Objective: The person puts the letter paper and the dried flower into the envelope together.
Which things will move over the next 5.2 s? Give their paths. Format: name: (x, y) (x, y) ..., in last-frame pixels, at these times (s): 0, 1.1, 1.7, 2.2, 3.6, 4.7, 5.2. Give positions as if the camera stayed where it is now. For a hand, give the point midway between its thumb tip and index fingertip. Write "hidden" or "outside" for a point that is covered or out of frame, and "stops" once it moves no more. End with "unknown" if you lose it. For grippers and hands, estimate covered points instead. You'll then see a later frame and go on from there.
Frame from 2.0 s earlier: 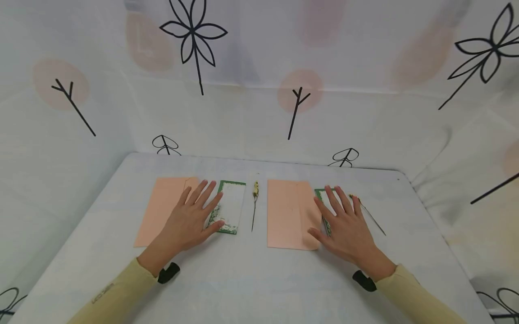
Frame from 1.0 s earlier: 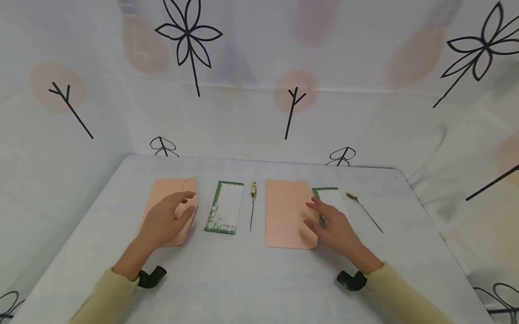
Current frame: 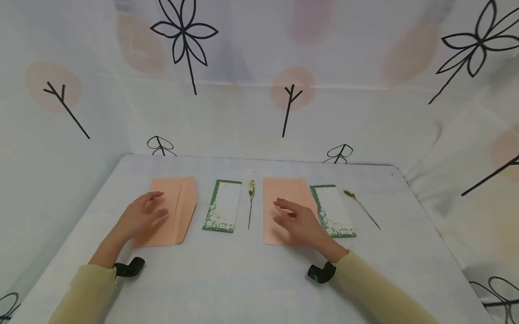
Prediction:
left hand: (170, 201) (180, 211) (181, 213) (182, 213) (179, 210) (180, 207) (183, 205)
right hand: (282, 212) (235, 207) (198, 212) (187, 210) (184, 224) stops

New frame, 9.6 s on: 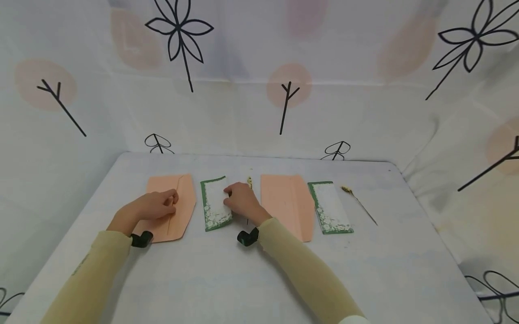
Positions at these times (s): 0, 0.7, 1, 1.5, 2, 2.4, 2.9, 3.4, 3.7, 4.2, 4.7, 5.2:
green-bordered letter paper: (216, 203) (218, 202) (216, 199) (214, 195) (206, 190) (195, 194) (185, 201) (183, 202) (184, 203) (184, 205) stops
right hand: (232, 196) (233, 198) (231, 196) (230, 190) (223, 187) (212, 191) (200, 197) (198, 198) (198, 198) (196, 203) (193, 204) (190, 205)

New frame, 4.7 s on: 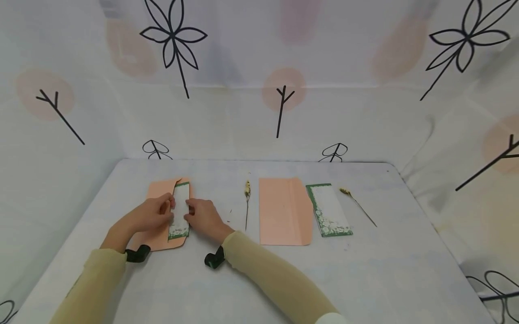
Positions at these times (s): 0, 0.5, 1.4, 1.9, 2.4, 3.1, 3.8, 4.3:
right hand: (191, 210) (188, 210) (185, 211) (186, 210) (184, 210) (183, 215) (182, 218) (188, 215)

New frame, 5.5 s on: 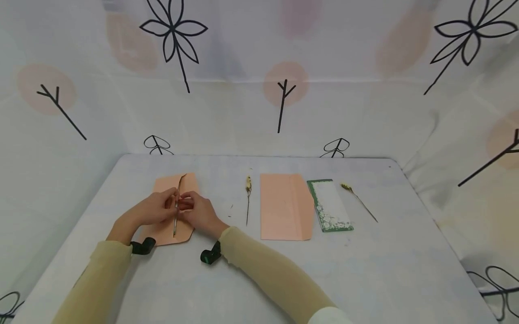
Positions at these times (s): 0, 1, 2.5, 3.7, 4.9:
right hand: (184, 207) (197, 200) (252, 199) stops

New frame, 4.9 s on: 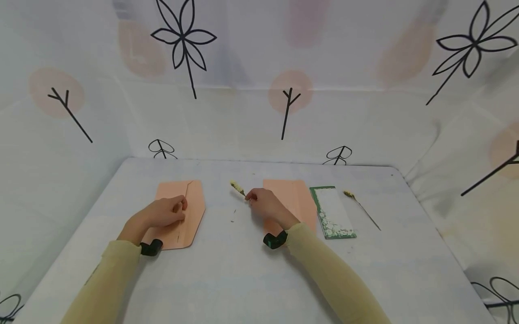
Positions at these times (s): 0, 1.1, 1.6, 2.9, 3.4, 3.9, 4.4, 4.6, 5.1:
dried flower stem: (247, 198) (225, 201) (201, 204) (184, 207) stops
right hand: (255, 202) (231, 203) (206, 205) (192, 205) (192, 205) (193, 205) (193, 206) (192, 206) (189, 208)

